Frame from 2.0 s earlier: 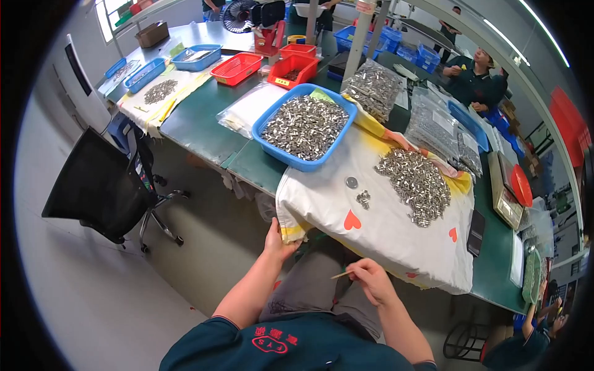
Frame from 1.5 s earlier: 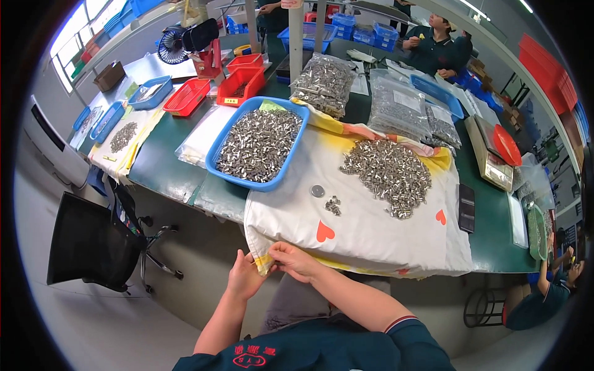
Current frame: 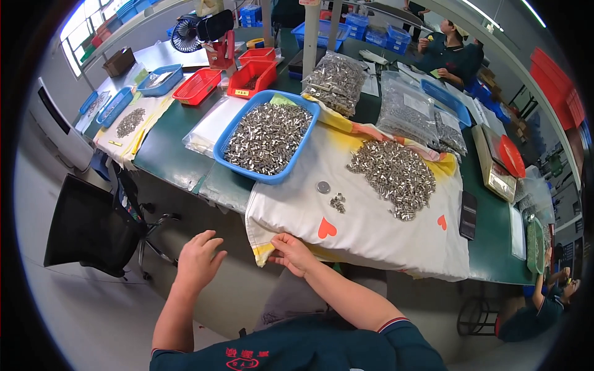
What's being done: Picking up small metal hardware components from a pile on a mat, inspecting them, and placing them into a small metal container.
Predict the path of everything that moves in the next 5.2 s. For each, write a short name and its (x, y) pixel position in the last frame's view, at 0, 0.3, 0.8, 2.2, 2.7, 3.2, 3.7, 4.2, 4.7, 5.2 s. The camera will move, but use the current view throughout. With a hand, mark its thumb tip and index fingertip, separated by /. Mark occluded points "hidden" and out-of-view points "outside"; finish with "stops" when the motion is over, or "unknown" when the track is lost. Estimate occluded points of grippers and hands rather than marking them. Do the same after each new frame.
thin wooden stick: hidden (286, 287) (350, 299) (379, 292) hidden hidden hidden hidden hidden hidden
left hand: (223, 255)/(219, 242) (257, 260)/(260, 231) (423, 342)/(466, 344) (360, 307)/(365, 309) (360, 294)/(365, 293) (359, 301)/(359, 297) (358, 300)/(361, 296) (356, 304)/(359, 301) (311, 278)/(314, 275) (295, 281)/(295, 279)
right hand: (273, 240)/(271, 241) (297, 278)/(296, 278) (363, 297)/(362, 296) (387, 301)/(392, 299) (369, 300)/(373, 299) (361, 301)/(365, 298) (361, 303)/(365, 300) (359, 307)/(364, 303) (389, 296)/(397, 286) (364, 283)/(384, 268)

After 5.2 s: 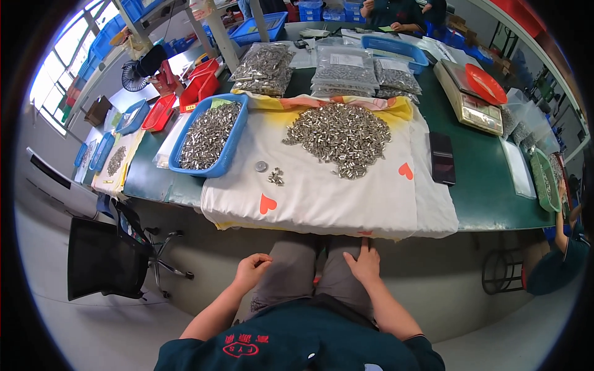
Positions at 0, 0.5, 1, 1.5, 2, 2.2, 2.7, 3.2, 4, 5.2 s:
thin wooden stick: hidden hidden hidden hidden hidden hidden (312, 282) (351, 276) (413, 260) hidden
left hand: (269, 263)/(269, 261) (262, 259)/(263, 258) (263, 257)/(264, 255) (290, 278)/(293, 274) (298, 291)/(303, 288) (299, 294)/(304, 291) (308, 289)/(315, 278) (242, 250)/(249, 268) (254, 279)/(254, 278) (250, 299)/(246, 300)
right hand: (346, 255)/(366, 236) (354, 257)/(372, 241) (356, 257)/(373, 239) (332, 274)/(334, 261) (306, 288)/(302, 285) (306, 291)/(303, 288) (320, 289)/(319, 287) (354, 272)/(355, 268) (410, 266)/(411, 264) (495, 211)/(499, 208)

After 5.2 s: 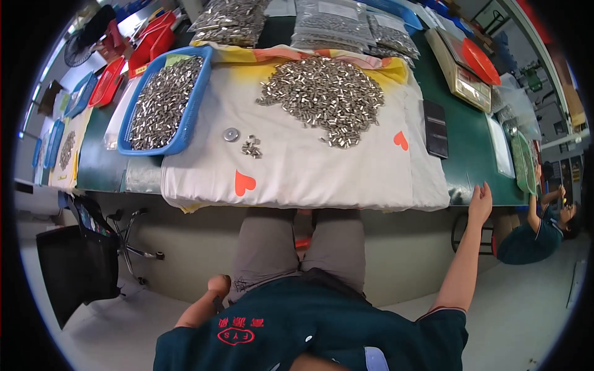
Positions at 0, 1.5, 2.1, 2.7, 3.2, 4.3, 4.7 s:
white cloth with red hearts and yellow border: (302, 147) (293, 143) (272, 146) (259, 151) (263, 149) (271, 149) (276, 149)
left hand: (227, 279)/(223, 280) (195, 218)/(196, 212) (165, 222)/(175, 201) (145, 210)/(155, 175) (143, 207)/(156, 173) (153, 205)/(155, 177) (143, 215)/(160, 184)
right hand: (477, 185)/(481, 182) (272, 252)/(271, 248) (191, 212)/(174, 192) (138, 220)/(123, 192) (158, 233)/(143, 201) (130, 230)/(118, 208) (168, 227)/(151, 214)

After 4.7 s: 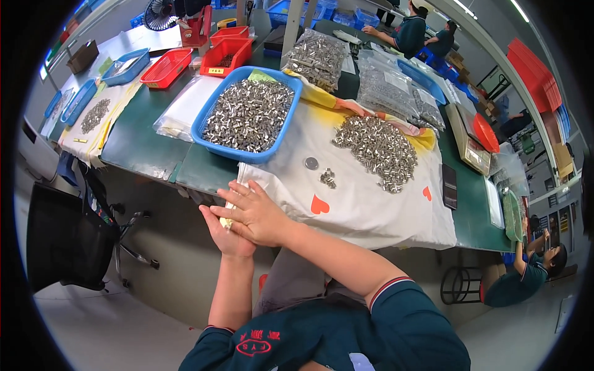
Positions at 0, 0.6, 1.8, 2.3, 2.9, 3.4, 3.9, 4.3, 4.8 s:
small silver metal sleeve: hidden hidden hidden hidden hidden hidden (357, 170) (357, 170) (341, 168)
left hand: (201, 206)/(231, 182) (180, 229)/(228, 199) (308, 167)/(311, 158) (309, 167)/(313, 159) (329, 215)/(332, 208) (323, 223)/(322, 218) (319, 222)/(322, 217) (366, 242)/(373, 234) (338, 183)/(341, 175)
right hand: (232, 225)/(217, 207) (250, 183)/(251, 180) (357, 190)/(357, 185) (326, 183)/(327, 176) (337, 168)/(338, 164) (371, 151)/(372, 147) (380, 171)/(375, 170) (393, 172)/(389, 171) (356, 148)/(351, 150)

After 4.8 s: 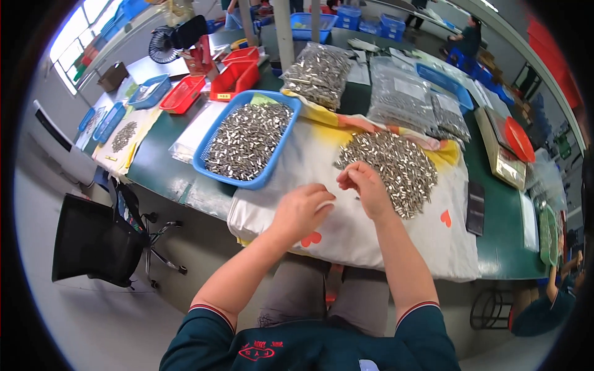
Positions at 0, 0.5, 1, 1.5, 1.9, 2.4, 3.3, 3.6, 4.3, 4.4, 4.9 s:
small round metal disc container: (303, 185) (308, 179) (313, 173) (319, 181) (323, 181) (322, 182) (326, 192) (326, 186) (323, 182) (323, 182) (322, 191)
small silver metal sleeve: (338, 193) (320, 191) (334, 181) (322, 178) (326, 181) (327, 181) (318, 205) (315, 214) stops
left hand: (329, 211)/(332, 203) (299, 200)/(301, 194) (306, 173)/(314, 164) (313, 183)/(320, 170) (320, 185)/(326, 173) (320, 184)/(327, 175) (324, 197)/(330, 186) (321, 190)/(327, 179) (320, 183)/(325, 175) (320, 183)/(326, 175) (321, 193)/(326, 184)
right hand: (350, 172)/(344, 175) (323, 192)/(323, 188) (335, 184)/(335, 181) (331, 182)/(331, 176) (335, 186)/(334, 181) (335, 184)/(333, 179) (356, 196)/(356, 192) (338, 185)/(338, 183) (331, 185)/(332, 180) (331, 185)/(333, 180) (343, 170)/(339, 164)

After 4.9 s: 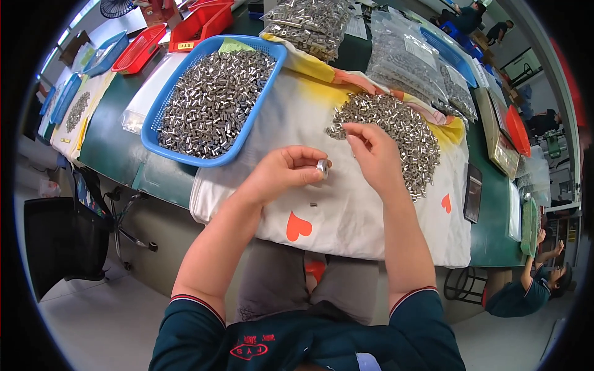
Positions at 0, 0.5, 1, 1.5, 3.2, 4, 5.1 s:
small round metal disc container: (323, 168) (321, 171) (294, 145) (292, 151) (316, 153) (332, 183) (326, 157)
small silver metal sleeve: (325, 170) (320, 187) (315, 203) stops
small silver metal sleeve: hidden hidden (311, 145) (303, 150) (301, 175) hidden hidden
left hand: (321, 171)/(326, 157) (317, 176)/(322, 159) (292, 148)/(295, 132) (291, 154)/(293, 137) (317, 161)/(321, 147) (326, 194)/(336, 178) (320, 162)/(326, 147)
right hand: (348, 141)/(344, 133) (327, 123)/(328, 124) (323, 150)/(322, 145) (315, 153)/(317, 149) (367, 129)/(365, 127) (343, 133)/(341, 132) (335, 163)/(337, 158)

